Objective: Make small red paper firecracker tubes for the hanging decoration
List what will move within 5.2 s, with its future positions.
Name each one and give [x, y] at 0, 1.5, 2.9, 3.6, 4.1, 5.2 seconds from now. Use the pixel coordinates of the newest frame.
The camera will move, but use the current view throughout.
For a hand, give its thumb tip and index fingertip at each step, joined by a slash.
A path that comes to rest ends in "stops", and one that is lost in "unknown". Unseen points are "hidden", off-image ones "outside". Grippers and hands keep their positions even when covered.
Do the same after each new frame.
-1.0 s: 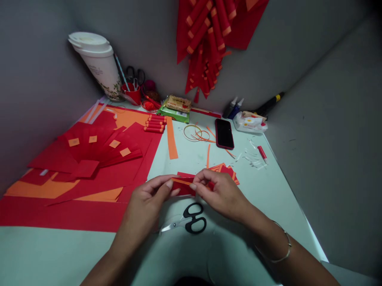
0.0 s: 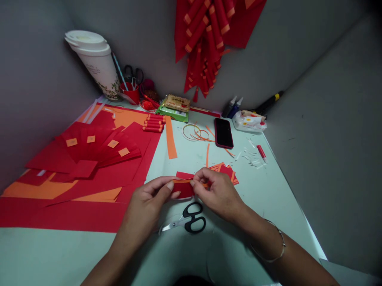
red paper square: [183, 189] [185, 189] [184, 193] [184, 192] [181, 211] [170, 198]
black-handled scissors: [186, 220] [186, 220] [186, 220] [186, 220] [186, 220] [181, 227]
long thin orange paper strip: [184, 181] [188, 182] [188, 184] [190, 182] [188, 193] [175, 171]
white tape backing strip: hidden hidden hidden [187, 203] [182, 223] [176, 207]
left hand: [179, 181]/[180, 178] [183, 185]/[179, 186] [182, 183]/[180, 184] [178, 180]/[178, 186] [191, 193]/[185, 198] [170, 177]/[169, 177]
right hand: [194, 183]/[195, 186] [190, 182]/[196, 187] [187, 187]/[190, 180] [198, 184]/[193, 184] [195, 195]/[182, 195] [202, 223]/[192, 230]

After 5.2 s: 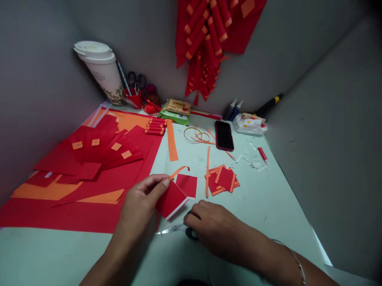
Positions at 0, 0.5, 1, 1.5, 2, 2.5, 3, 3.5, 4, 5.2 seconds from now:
red paper square: [171, 199] [161, 191] [165, 194] [170, 198] [173, 198] [174, 199] [176, 201] [177, 202] [175, 200] [180, 185]
black-handled scissors: [182, 229] [190, 235] [205, 241] [203, 200] [200, 200] [201, 200] [200, 201] [199, 201] [202, 197] [191, 206]
long thin orange paper strip: [176, 172] [162, 160] [166, 165] [174, 168] [176, 168] [177, 169] [180, 170] [183, 171] [171, 178] [171, 178]
short orange paper scrap: hidden [163, 218] [165, 220] [167, 221] [173, 219] [173, 221] [173, 222] [173, 224] [172, 221] [195, 201]
white tape backing strip: [177, 208] [170, 197] [173, 200] [178, 205] [181, 204] [181, 206] [183, 208] [183, 210] [182, 207] [192, 182]
left hand: [171, 178]/[170, 179] [158, 171]/[156, 170] [161, 175]/[160, 174] [168, 178]/[167, 178] [171, 179]/[169, 180] [169, 180]/[168, 180] [174, 180]/[172, 185] [175, 181]/[174, 185] [172, 179]/[171, 183] [167, 177]/[163, 179]
right hand: [203, 226]/[193, 232] [210, 242]/[189, 228] [222, 256]/[194, 242] [208, 216]/[194, 194] [208, 214]/[192, 196] [210, 213]/[193, 196] [209, 213]/[192, 197] [206, 213]/[191, 197] [206, 208]/[195, 194] [196, 206]/[193, 205]

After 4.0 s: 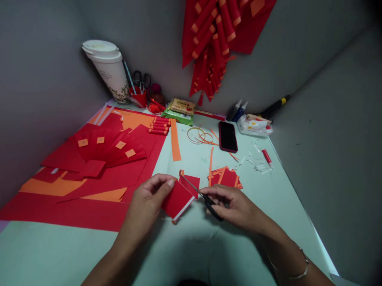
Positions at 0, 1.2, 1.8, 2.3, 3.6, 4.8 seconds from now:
red paper square: [178, 200] [183, 186] [191, 195] [191, 205] [188, 201] [185, 202]
black-handled scissors: [205, 199] [194, 208] [206, 217] stops
short orange paper scrap: [174, 222] [198, 202] [197, 238] stops
white tape backing strip: [184, 208] [195, 183] [204, 192] [189, 189] hidden [187, 184]
left hand: [175, 180]/[174, 183] [170, 177]/[166, 179] [182, 183]/[177, 186] [188, 192]/[187, 195] [186, 191]/[189, 192] [184, 190]/[186, 190]
right hand: [208, 210]/[197, 195] [198, 207]/[195, 206] [202, 195]/[202, 185] [195, 190]/[188, 190] [193, 191]/[188, 191] [193, 195]/[186, 188]

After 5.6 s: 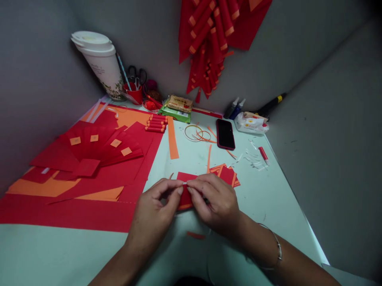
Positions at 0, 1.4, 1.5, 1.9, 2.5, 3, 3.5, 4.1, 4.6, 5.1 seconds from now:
red paper square: [185, 198] [187, 200] [187, 200] [188, 200] [187, 199] [187, 192] [174, 183] [157, 171] [176, 186] [187, 199]
long thin orange paper strip: [171, 176] [171, 176] [171, 176] [171, 176] [171, 176] [171, 176] [171, 176] [167, 204] [207, 173] [191, 190]
white tape backing strip: [185, 183] hidden hidden hidden hidden [197, 181] [203, 187] hidden hidden hidden
left hand: [182, 188]/[185, 187] [183, 191]/[188, 192] [183, 191]/[188, 191] [184, 191]/[188, 191] [185, 190]/[189, 189] [173, 183]/[173, 182] unknown
right hand: [192, 189]/[186, 185] [192, 188]/[186, 189] [192, 189]/[185, 189] [192, 188]/[185, 188] [196, 188]/[188, 191] [208, 182]/[204, 184] [207, 182]/[207, 189] [168, 195]/[162, 195] [208, 174]/[207, 181] [196, 193]/[197, 198]

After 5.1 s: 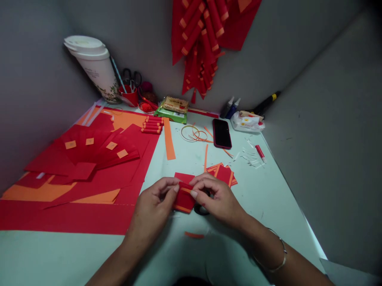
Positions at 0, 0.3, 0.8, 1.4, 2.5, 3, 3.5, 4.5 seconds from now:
long thin orange paper strip: [187, 190] [188, 187] [188, 187] [187, 190] [189, 190] [191, 192] [190, 191] [198, 189]
left hand: [181, 186]/[182, 186] [183, 187]/[185, 183] [184, 187]/[185, 182] [182, 188]/[184, 187] [183, 190]/[185, 189] [188, 191]/[187, 195] [185, 189]/[183, 193] [182, 184]/[178, 188]
right hand: [193, 193]/[194, 198] [193, 191]/[193, 195] [193, 190]/[193, 195] [193, 193]/[193, 199] [196, 194]/[199, 203] [195, 195]/[199, 204] [196, 193]/[202, 204] [199, 191]/[203, 190]

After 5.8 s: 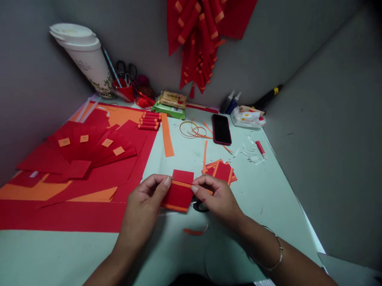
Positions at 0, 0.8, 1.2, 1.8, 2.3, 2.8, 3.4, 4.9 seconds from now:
red paper square: [178, 196] [177, 206] [170, 199] [160, 195] [152, 191] [151, 190] [155, 193] [164, 195]
black-handled scissors: [198, 206] [198, 206] [198, 206] [190, 205] [191, 188] [182, 197] [179, 196] [194, 181]
long thin orange paper strip: [191, 186] [186, 192] [177, 182] [163, 172] [152, 167] [151, 167] [155, 171] [156, 182]
left hand: [172, 179]/[172, 183] [187, 190]/[182, 192] [177, 182]/[172, 184] [165, 175]/[158, 168] [152, 171]/[144, 166] [151, 171]/[144, 166] [156, 173]/[148, 168] [169, 177]/[161, 169]
right hand: [193, 189]/[193, 192] [192, 195]/[189, 193] [197, 189]/[192, 183] [200, 204]/[188, 200] [202, 197]/[191, 180] [189, 210]/[177, 191] [187, 209]/[175, 190] [196, 192]/[189, 175]

